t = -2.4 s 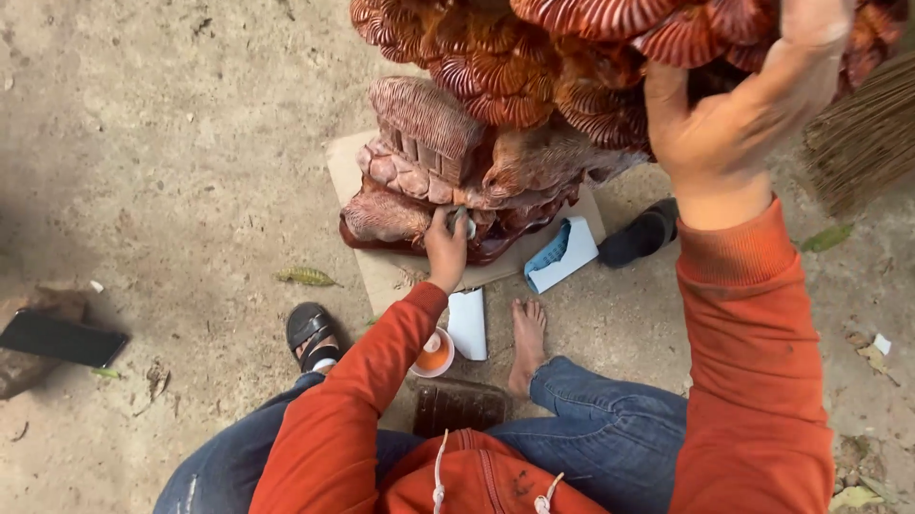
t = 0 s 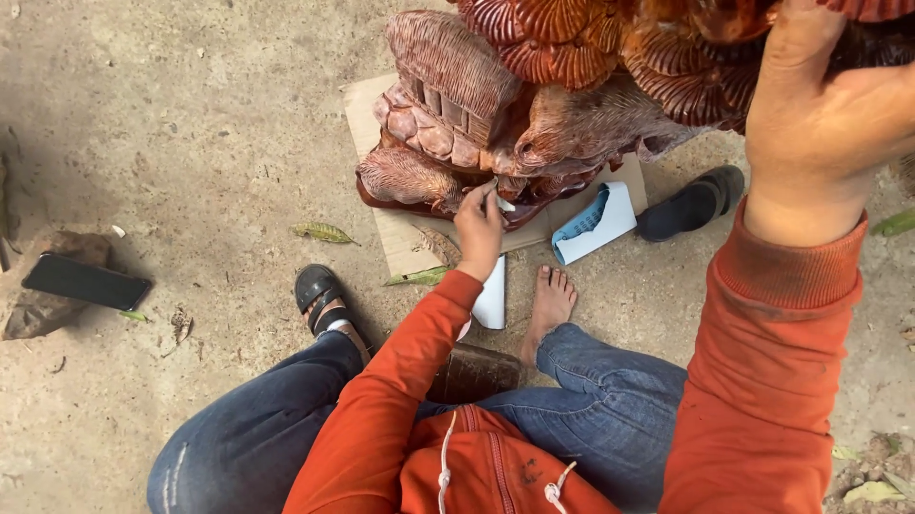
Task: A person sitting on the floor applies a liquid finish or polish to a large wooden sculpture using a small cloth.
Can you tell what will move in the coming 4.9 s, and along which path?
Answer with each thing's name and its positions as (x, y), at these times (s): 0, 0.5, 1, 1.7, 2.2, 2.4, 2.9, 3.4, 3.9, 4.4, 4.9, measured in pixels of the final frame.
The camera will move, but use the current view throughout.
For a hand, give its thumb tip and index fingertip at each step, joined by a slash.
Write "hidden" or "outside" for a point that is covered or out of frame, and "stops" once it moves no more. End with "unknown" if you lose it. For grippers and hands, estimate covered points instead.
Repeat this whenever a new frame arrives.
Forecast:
small folded pale blue-white cloth: (500, 201) (501, 199) (499, 217) (519, 213) (511, 204) (514, 205) (525, 212) (522, 203) stops
left hand: (490, 195)/(492, 184) (502, 196)/(494, 206) (500, 212)/(494, 221) (489, 206)/(492, 207) (446, 184)/(421, 152) stops

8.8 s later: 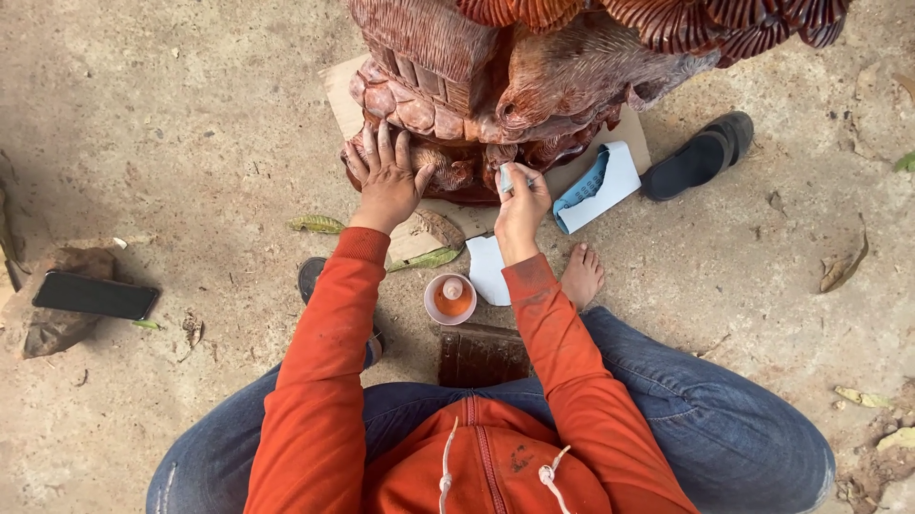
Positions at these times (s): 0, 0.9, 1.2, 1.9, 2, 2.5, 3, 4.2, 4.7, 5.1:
small folded pale blue-white cloth: (509, 180) (504, 178) (505, 179) (516, 182) (517, 181) (523, 188) (520, 179) (524, 177) (524, 176) (531, 173)

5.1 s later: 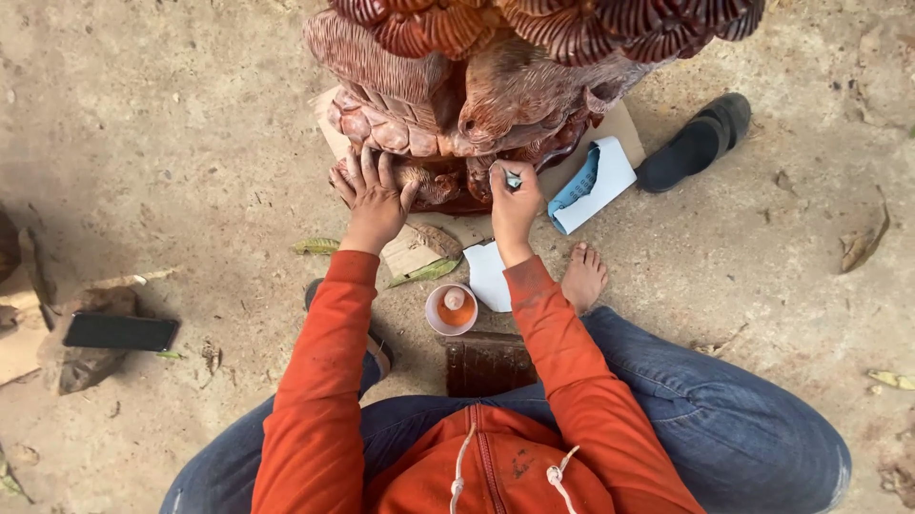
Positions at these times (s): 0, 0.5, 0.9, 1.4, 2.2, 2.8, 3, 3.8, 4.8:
small folded pale blue-white cloth: (512, 180) (523, 163) (511, 161) (514, 172) (511, 174) (520, 167) (519, 156) (516, 161) (532, 156)
right hand: (500, 164)/(502, 160) (505, 149)/(510, 146) (496, 147)/(502, 142) (507, 160)/(506, 151) (503, 160)/(506, 160) (508, 160)/(527, 145) (500, 145)/(529, 121) (504, 153)/(518, 136) (515, 151)/(528, 136)

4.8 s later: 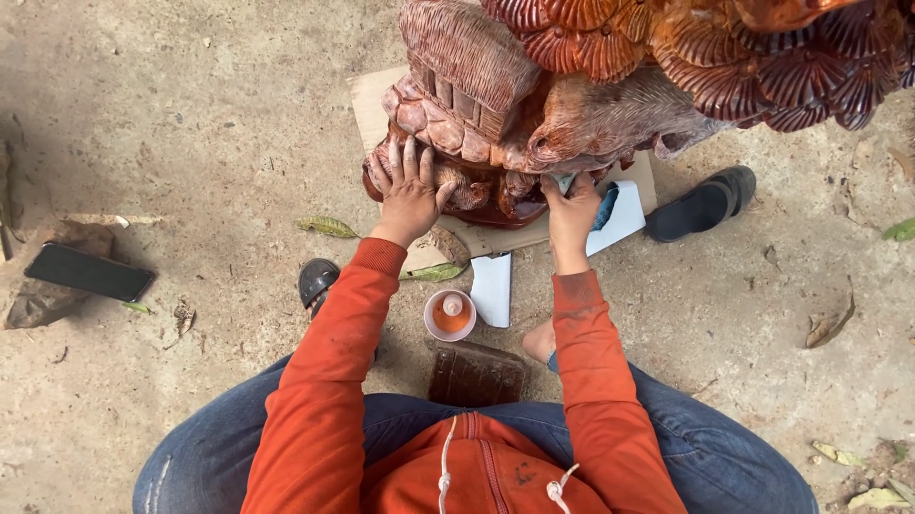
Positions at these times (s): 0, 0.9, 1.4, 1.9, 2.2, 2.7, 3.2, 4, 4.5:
small folded pale blue-white cloth: (565, 183) (559, 179) (555, 185) (551, 192) (548, 197) (525, 199) (515, 199) (520, 202) (548, 212)
right hand: (550, 175)/(565, 164) (539, 174)/(570, 155) (528, 166)/(554, 157) (530, 174)/(549, 163) (538, 177)/(538, 178) (539, 196)/(527, 184) (529, 196)/(518, 189) (534, 201)/(523, 192) (551, 214)/(550, 209)

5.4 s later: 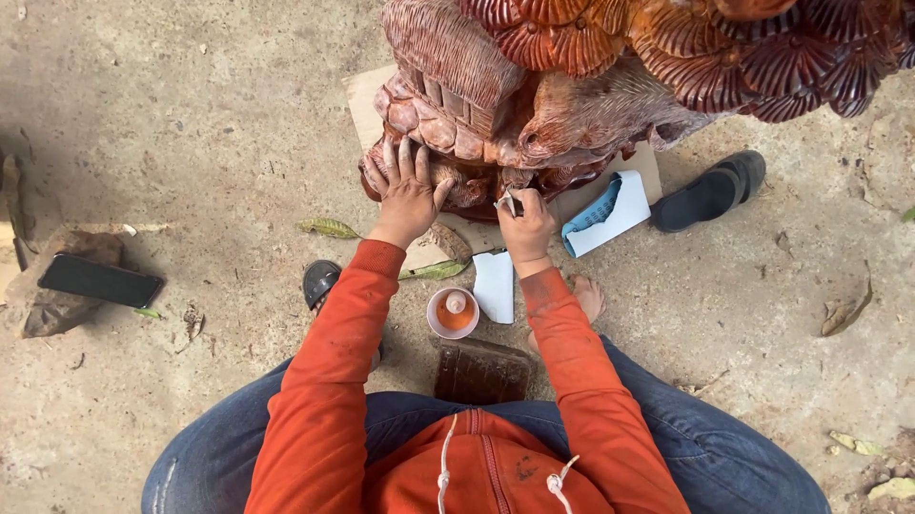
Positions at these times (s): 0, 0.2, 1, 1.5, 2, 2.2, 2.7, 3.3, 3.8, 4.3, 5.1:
small folded pale blue-white cloth: (508, 204) (524, 216) (538, 198) (544, 187) (550, 180) (550, 180) (550, 179) (549, 179) (550, 179) (550, 184) (511, 215)
right hand: (507, 202)/(510, 196) (517, 208)/(519, 209) (528, 191)/(528, 199) (530, 183)/(533, 188) (540, 173)/(539, 178) (544, 174)/(541, 179) (534, 174)/(526, 177) (539, 177)/(532, 185) (540, 175)/(535, 179) (542, 180)/(533, 192) (506, 207)/(510, 202)

